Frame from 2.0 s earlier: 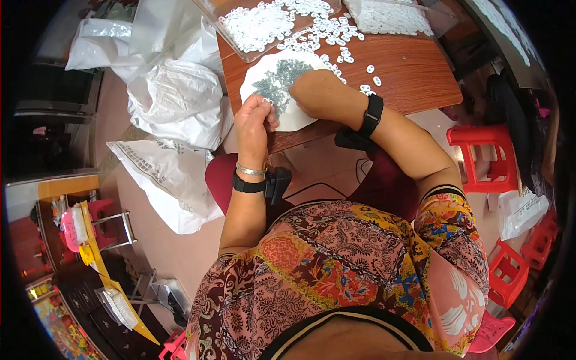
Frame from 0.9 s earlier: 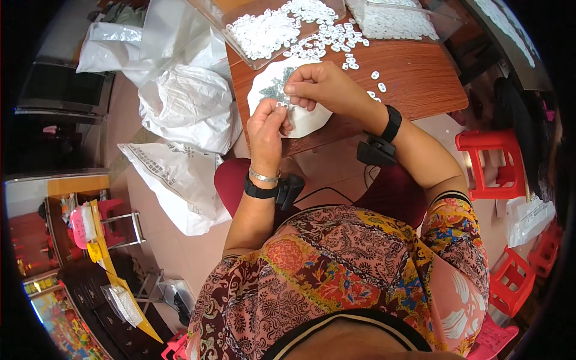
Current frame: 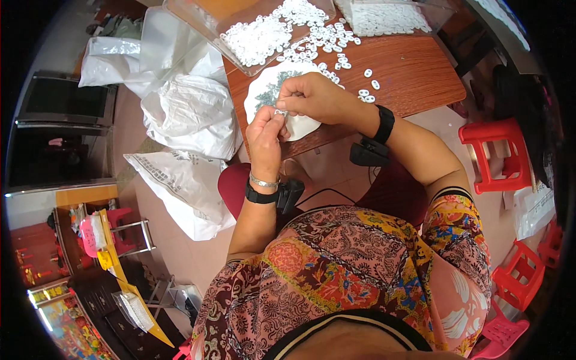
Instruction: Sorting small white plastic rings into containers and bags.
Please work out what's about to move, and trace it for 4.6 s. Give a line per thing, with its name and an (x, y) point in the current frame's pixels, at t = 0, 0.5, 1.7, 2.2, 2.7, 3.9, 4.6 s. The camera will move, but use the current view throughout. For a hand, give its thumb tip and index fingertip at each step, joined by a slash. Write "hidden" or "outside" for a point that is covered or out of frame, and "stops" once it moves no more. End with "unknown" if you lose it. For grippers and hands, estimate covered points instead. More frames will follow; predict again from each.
white oval plastic base piece: (280, 112) (279, 113) (275, 113) (265, 117) (270, 118) (279, 116) (280, 116)
left hand: (278, 115)/(283, 122) (279, 117)/(283, 126) (271, 116)/(278, 119) (258, 118)/(268, 125) (262, 120)/(272, 125) (274, 118)/(282, 124) (276, 117)/(282, 126)
right hand: (282, 107)/(288, 110) (282, 111)/(287, 109) (296, 96)/(291, 94) (283, 111)/(279, 112) (281, 106)/(278, 105) (286, 105)/(280, 104) (287, 108)/(282, 103)

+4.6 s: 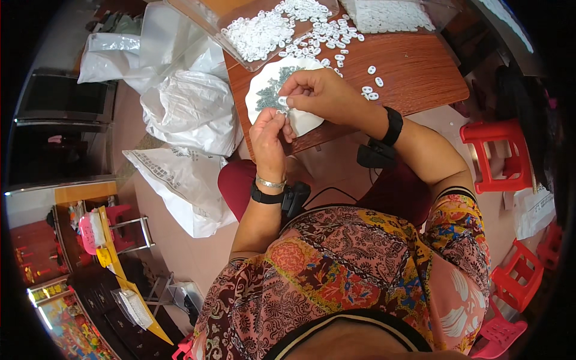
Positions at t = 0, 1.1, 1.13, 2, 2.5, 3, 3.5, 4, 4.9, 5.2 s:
white oval two-hole plastic cap: (284, 102) (284, 110) (285, 110) (287, 114) hidden hidden hidden hidden hidden hidden
left hand: (278, 113)/(284, 122) (278, 110)/(290, 112) (278, 110)/(291, 111) (273, 113)/(289, 117) (253, 111)/(267, 111) (257, 112)/(270, 112) (260, 114)/(272, 115) (262, 116)/(276, 116) (290, 117)/(296, 120) (286, 117)/(294, 121)
right hand: (289, 104)/(284, 98) (292, 121)/(281, 105) (292, 120)/(282, 105) (286, 121)/(287, 117) outside (342, 59)/(345, 57) (341, 59)/(346, 55) (344, 56)/(346, 55) (288, 112)/(302, 116) (287, 112)/(296, 113)

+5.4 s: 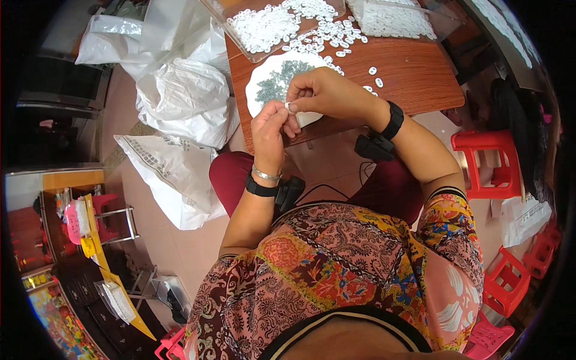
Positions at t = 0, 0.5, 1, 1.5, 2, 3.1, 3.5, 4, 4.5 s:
white oval plastic base piece: (288, 106) (279, 109) (284, 107) (260, 103) stops
left hand: (283, 108)/(292, 114) (274, 106)/(285, 111) (280, 107)/(285, 110) (259, 105)/(264, 109) stops
right hand: (293, 107)/(296, 105) (289, 108)/(291, 104) (289, 105)/(292, 101) (307, 86)/(307, 86) (298, 84)/(302, 84) (296, 89)/(293, 86) (296, 86)/(302, 85) (296, 77)/(303, 78) (303, 90)/(308, 89)

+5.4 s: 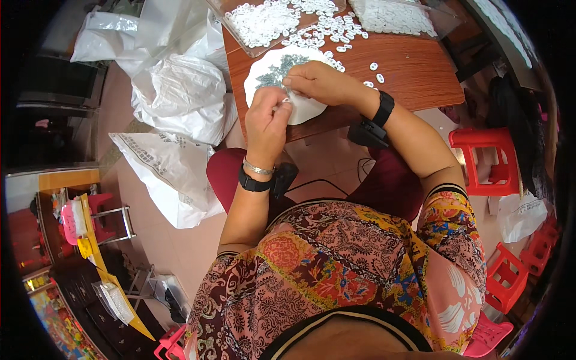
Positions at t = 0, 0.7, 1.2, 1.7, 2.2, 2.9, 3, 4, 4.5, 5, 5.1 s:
white oval plastic base piece: (286, 100) (278, 93) (279, 97) (282, 99) (284, 100) (265, 99) (266, 99) (280, 95) (283, 98) (276, 97) (281, 98)
white oval two-hole plastic cap: (373, 66) (373, 66) (373, 66) (373, 66) (373, 66) (373, 67) (373, 68) (286, 87) (287, 85) (292, 93) (294, 97)
left hand: (286, 103)/(284, 101) (275, 95)/(281, 98) (278, 98)/(282, 104) (280, 100)/(284, 106) (285, 104)/(288, 110) (263, 100)/(266, 103) (264, 100)/(267, 103) (274, 96)/(283, 95) (278, 98)/(283, 102) (271, 98)/(278, 102) (273, 99)/(281, 102)
right hand: (285, 84)/(301, 91) (290, 88)/(295, 91) (294, 89)/(294, 88) (292, 92)/(294, 90) (293, 96)/(297, 94) (374, 64)/(375, 56) (374, 68)/(374, 58) (294, 87)/(286, 83) (292, 83)/(287, 81) (296, 89)/(289, 87) (295, 96)/(288, 93)

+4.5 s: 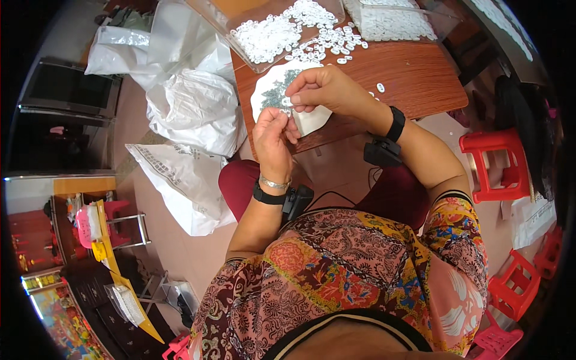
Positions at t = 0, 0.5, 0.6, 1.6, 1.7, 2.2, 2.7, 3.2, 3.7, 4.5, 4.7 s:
white oval two-hole plastic cap: (287, 101) (293, 108) (295, 112) (286, 106) (286, 104) (287, 103) (284, 112) (285, 115) (290, 116) hidden hidden
right hand: (293, 99)/(289, 96) (297, 104)/(290, 102) (297, 110)/(290, 108) (291, 103)/(287, 101) (291, 102)/(287, 100) (291, 105)/(287, 101) (290, 114)/(287, 108) (293, 121)/(286, 109) (292, 124)/(286, 113) outside outside

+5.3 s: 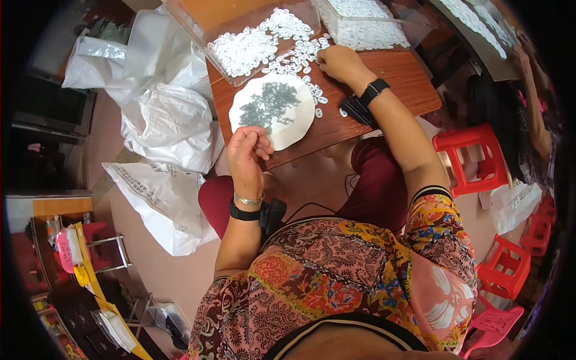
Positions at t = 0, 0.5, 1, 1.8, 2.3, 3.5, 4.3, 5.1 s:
white oval plastic base piece: hidden (300, 87) (269, 131) (251, 131) (248, 131) (251, 129) (261, 131) (264, 133)
left hand: (251, 131)/(261, 131) (267, 127)/(277, 127) (262, 128)/(270, 134) (246, 131)/(252, 136) (246, 131)/(251, 138) (249, 130)/(254, 136) (258, 132)/(264, 139) (262, 134)/(266, 143)
right hand: (324, 64)/(322, 62) (304, 87)/(299, 84) (277, 131)/(273, 128) (285, 109)/(285, 109) (279, 114)/(280, 114) (264, 108)/(262, 111) (259, 124)/(265, 129) (264, 126)/(273, 126)

